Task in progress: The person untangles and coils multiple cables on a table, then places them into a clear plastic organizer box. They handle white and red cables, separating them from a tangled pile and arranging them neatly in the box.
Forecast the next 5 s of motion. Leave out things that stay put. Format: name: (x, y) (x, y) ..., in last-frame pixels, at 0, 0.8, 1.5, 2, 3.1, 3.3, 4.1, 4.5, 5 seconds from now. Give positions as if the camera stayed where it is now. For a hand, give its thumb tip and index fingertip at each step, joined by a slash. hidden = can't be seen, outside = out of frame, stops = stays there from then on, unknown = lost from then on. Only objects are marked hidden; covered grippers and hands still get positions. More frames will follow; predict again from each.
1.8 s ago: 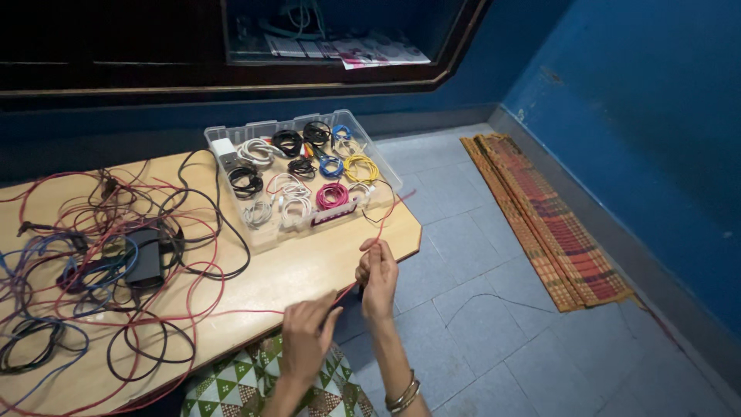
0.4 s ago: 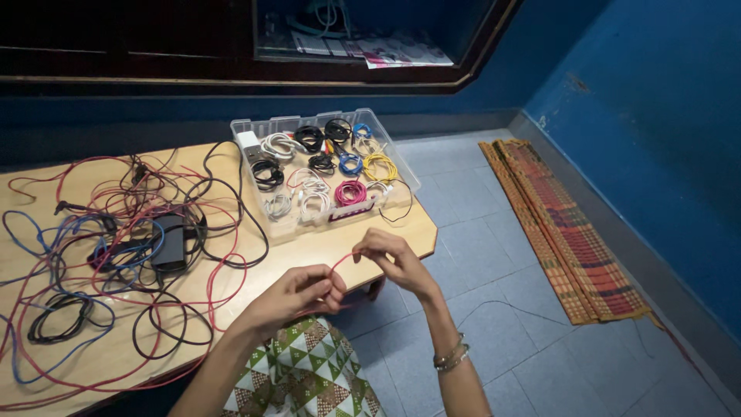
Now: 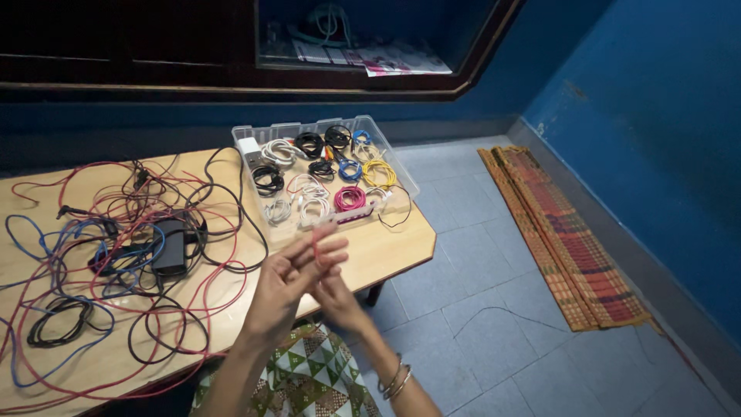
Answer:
long red cable: (317, 253) (316, 256) (328, 271) (282, 258) (313, 275) (317, 277) (295, 242) (296, 232) (331, 284)
left hand: (323, 261)/(330, 229) (290, 265)/(319, 219) (330, 297)/(346, 291) (279, 238)/(270, 189) (300, 322)/(310, 281) (304, 331)/(315, 294) (305, 269)/(299, 210) (280, 278)/(296, 207) (306, 329)/(337, 296)
right hand: (310, 275)/(302, 264) (381, 289)/(371, 299) (347, 220)/(343, 222) (307, 306)/(314, 324) (349, 241)/(353, 238) (352, 221)/(359, 215) (300, 299)/(297, 307) (324, 330)/(328, 325) (366, 252)/(379, 243)

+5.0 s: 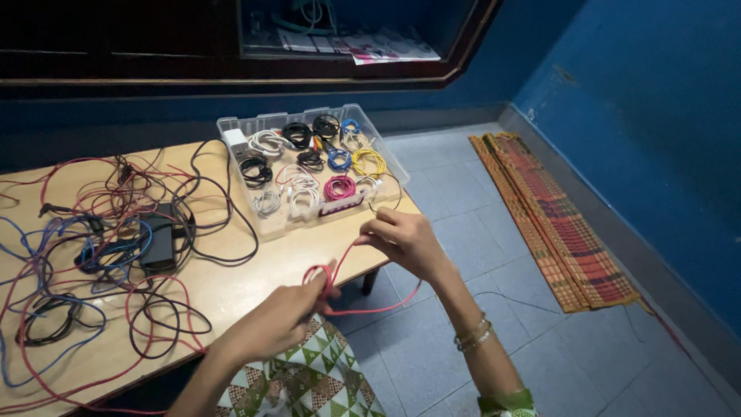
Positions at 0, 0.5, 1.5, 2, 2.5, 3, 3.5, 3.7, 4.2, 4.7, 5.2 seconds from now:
long red cable: (324, 276) (334, 286) (297, 226) (365, 272) (315, 227) (304, 208) (346, 275) (338, 266) (284, 195) (303, 197) (323, 193)
left hand: (300, 321)/(330, 288) (332, 313)/(343, 300) (286, 261)/(302, 209) (359, 303)/(384, 282) (327, 253)/(334, 200) (308, 241)/(316, 200) (344, 297)/(356, 297) (340, 283)/(363, 264) (297, 207)/(295, 170) (306, 224)/(304, 214) (320, 225)/(327, 215)
right hand: (358, 243)/(371, 234) (319, 237)/(323, 225) (397, 286)/(389, 293) (379, 191)/(386, 194) (320, 257)/(307, 266) (333, 315)/(351, 317) (362, 223)/(364, 226) (337, 236)/(338, 244) (316, 275)/(318, 296) (395, 293)/(394, 303) (413, 241)/(411, 240)

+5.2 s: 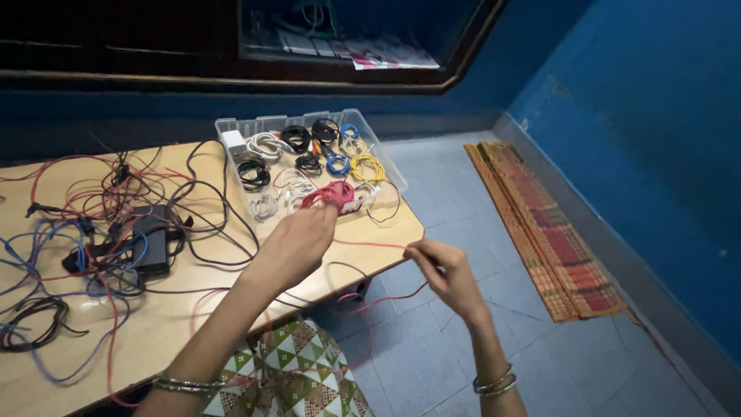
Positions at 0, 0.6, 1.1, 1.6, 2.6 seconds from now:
long red cable: (322, 202) (305, 247) (294, 289) (281, 197) (246, 149)
left hand: (317, 234)/(325, 223) (317, 300)/(309, 262) (303, 317)/(287, 304) (308, 198)/(284, 202) (283, 160)/(268, 160)
right hand: (411, 252)/(408, 251) (371, 248)/(367, 256) (360, 287)/(353, 292) (355, 284)/(349, 276) (311, 262)/(303, 254)

